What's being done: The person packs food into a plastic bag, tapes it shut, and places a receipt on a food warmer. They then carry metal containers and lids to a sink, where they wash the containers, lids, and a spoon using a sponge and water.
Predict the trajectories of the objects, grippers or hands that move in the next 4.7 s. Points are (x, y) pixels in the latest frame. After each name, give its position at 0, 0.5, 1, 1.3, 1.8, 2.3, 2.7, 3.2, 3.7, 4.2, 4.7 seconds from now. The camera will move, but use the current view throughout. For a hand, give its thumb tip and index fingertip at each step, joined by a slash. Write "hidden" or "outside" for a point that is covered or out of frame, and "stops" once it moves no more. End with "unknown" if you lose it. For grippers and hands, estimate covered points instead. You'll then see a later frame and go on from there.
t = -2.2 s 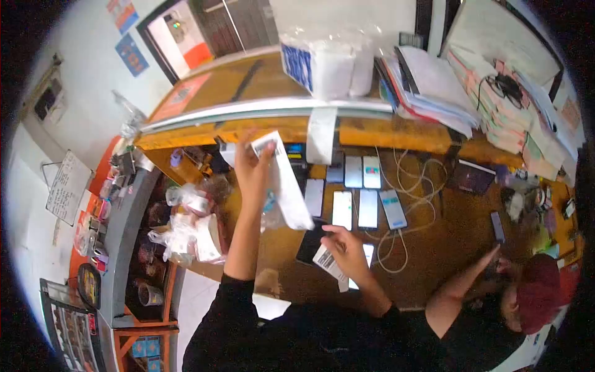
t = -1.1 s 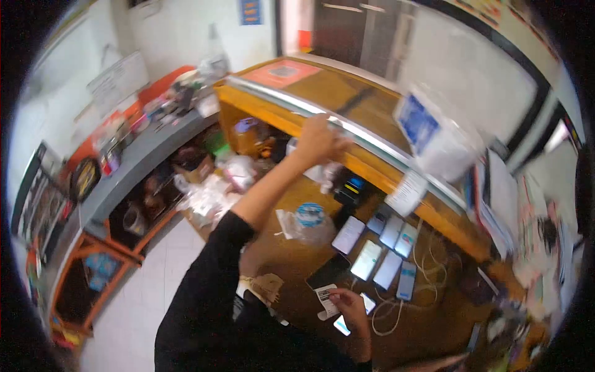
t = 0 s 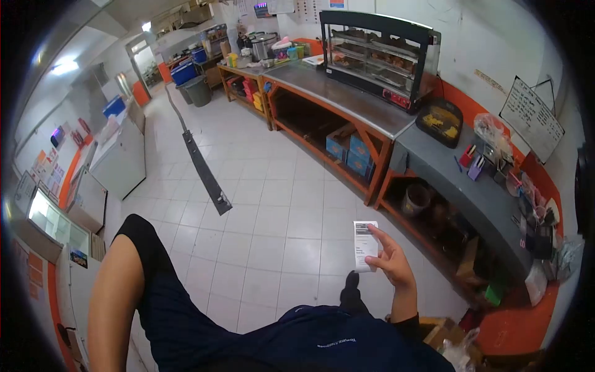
printed order receipt: (412, 226) (385, 88) (346, 41) (347, 28) (360, 24) (363, 21) (364, 19) (376, 18) (378, 20) (373, 17) (351, 11)

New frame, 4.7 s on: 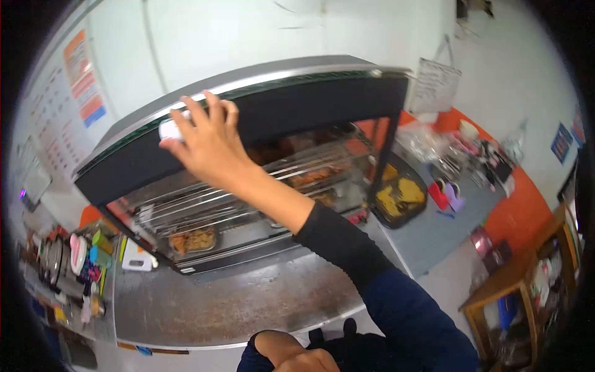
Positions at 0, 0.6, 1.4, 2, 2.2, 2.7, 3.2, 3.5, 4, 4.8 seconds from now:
steel container with oil and ladle: hidden hidden hidden hidden hidden (460, 171) (460, 171) (460, 171) (464, 170) (479, 192)
steel container with black spoon: hidden hidden hidden hidden hidden hidden (457, 166) (457, 166) (461, 166) (478, 185)
steel lid: hidden hidden hidden hidden hidden (444, 158) (444, 158) (444, 158) (451, 164) (473, 174)
right hand: (171, 141)/(177, 113) (566, 255)/(564, 227) unknown

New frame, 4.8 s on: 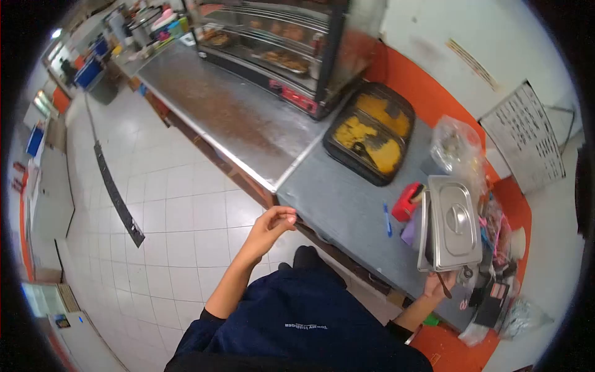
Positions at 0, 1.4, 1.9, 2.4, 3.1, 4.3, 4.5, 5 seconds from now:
steel container with oil and ladle: (428, 232) (72, 137) (64, 133) (58, 123) (59, 102) (64, 85) (62, 84) (64, 78)
steel container with black spoon: (440, 228) (68, 136) (63, 131) (58, 120) (60, 100) (63, 86) (60, 84) (62, 75)
steel lid: (456, 221) (71, 139) (66, 131) (58, 120) (53, 102) (61, 85) (60, 86) (61, 78)
left hand: (293, 219)/(295, 212) (58, 144)/(60, 146) (50, 131)/(47, 130) (49, 119)/(50, 118) (50, 101)/(50, 101) (59, 82)/(60, 84) (58, 83)/(59, 83) (59, 77)/(60, 77)
right hand: (453, 270)/(449, 257) (75, 130)/(76, 131) (66, 121)/(66, 123) (60, 114)/(60, 115) (60, 96)/(60, 98) (66, 79)/(65, 81) (63, 80)/(63, 81) (65, 75)/(65, 76)

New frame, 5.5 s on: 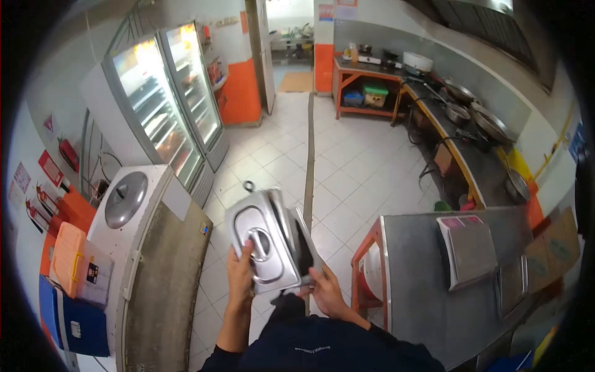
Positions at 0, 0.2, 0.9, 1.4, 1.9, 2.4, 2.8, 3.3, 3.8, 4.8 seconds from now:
steel container with oil and ladle: (303, 249) (284, 185) (317, 86) (291, 60) (301, 51) (290, 50) (294, 44) (301, 42) (291, 40) (288, 35)
steel container with black spoon: (281, 232) (263, 168) (294, 79) (274, 65) (289, 49) (283, 45) (287, 41) (292, 38) (282, 38) (280, 36)
steel lid: (260, 244) (245, 180) (287, 81) (270, 66) (282, 49) (280, 46) (285, 41) (289, 38) (280, 38) (279, 35)
left hand: (249, 243)/(251, 239) (237, 176)/(240, 176) (282, 79)/(282, 81) (267, 64)/(267, 66) (281, 47)/(282, 49) (279, 44)/(279, 46) (283, 40)/(284, 42) (288, 37)/(288, 39) (279, 37)/(279, 38) (278, 35)/(278, 36)
right hand: (313, 270)/(308, 257) (301, 191)/(296, 186) (320, 85)/(322, 84) (297, 55)/(297, 57) (303, 48)/(304, 49) (295, 46)/(294, 47) (297, 41)/(297, 42) (302, 39)/(302, 40) (295, 37)/(294, 38) (291, 33)/(290, 33)

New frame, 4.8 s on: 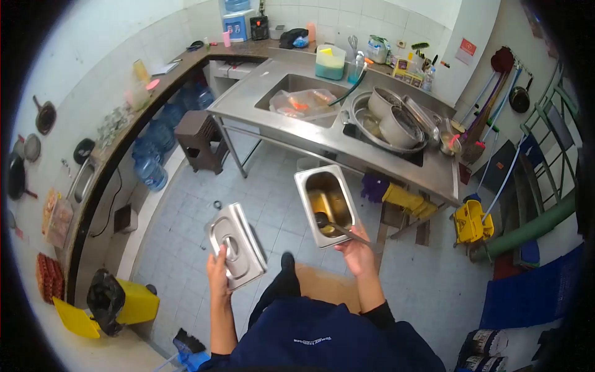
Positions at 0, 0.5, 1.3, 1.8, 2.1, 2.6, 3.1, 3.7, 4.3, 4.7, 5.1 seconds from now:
steel container with oil and ladle: (328, 205) (365, 148) (371, 112) (370, 119) stops
steel container with black spoon: (249, 240) (321, 121) (353, 114) (353, 110) (359, 100) (353, 91) (283, 82) (286, 85) (287, 86) (281, 86) (296, 89)
steel lid: (231, 247) (308, 119) (345, 113) (344, 107) (350, 95) (344, 87) (272, 80) (277, 83) (278, 82) (272, 83) (291, 87)
left hand: (224, 246)/(228, 244) (303, 114)/(304, 118) (341, 107)/(341, 113) (342, 101)/(341, 107) (347, 91)/(348, 96) (342, 82)/(342, 87) (270, 76)/(271, 80) (275, 79)/(275, 83) (277, 78)/(277, 83) (271, 79)/(271, 85) (288, 83)/(288, 88)
right hand: (359, 230)/(351, 223) (380, 158)/(376, 154) (381, 110)/(379, 111) (379, 121)/(380, 125) (373, 112)/(369, 115) (368, 98)/(363, 100) (315, 116)/(319, 123) (323, 114)/(333, 116) (325, 108)/(332, 107) (316, 100)/(318, 104) (317, 105)/(320, 111)

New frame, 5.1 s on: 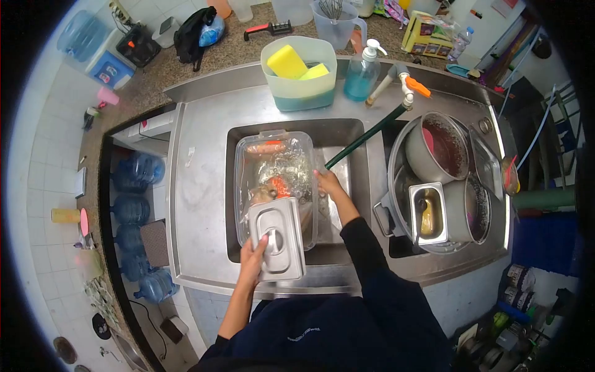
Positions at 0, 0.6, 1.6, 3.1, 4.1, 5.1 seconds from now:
steel container with black spoon: (288, 238) (337, 223) (338, 221) (330, 225) (335, 220) (331, 180)
steel lid: (275, 239) (337, 220) (338, 217) (342, 191) hidden hidden
left hand: (266, 238)/(268, 235) (330, 217)/(327, 218) (336, 217)/(327, 221) (301, 219)/(285, 196) (274, 217)/(265, 205) (294, 251)/(283, 237)
right hand: (313, 174)/(319, 175) (349, 216)/(356, 211) (346, 218)/(356, 214) (337, 206)/(344, 197) (342, 209)/(347, 207) (330, 186)/(331, 176)

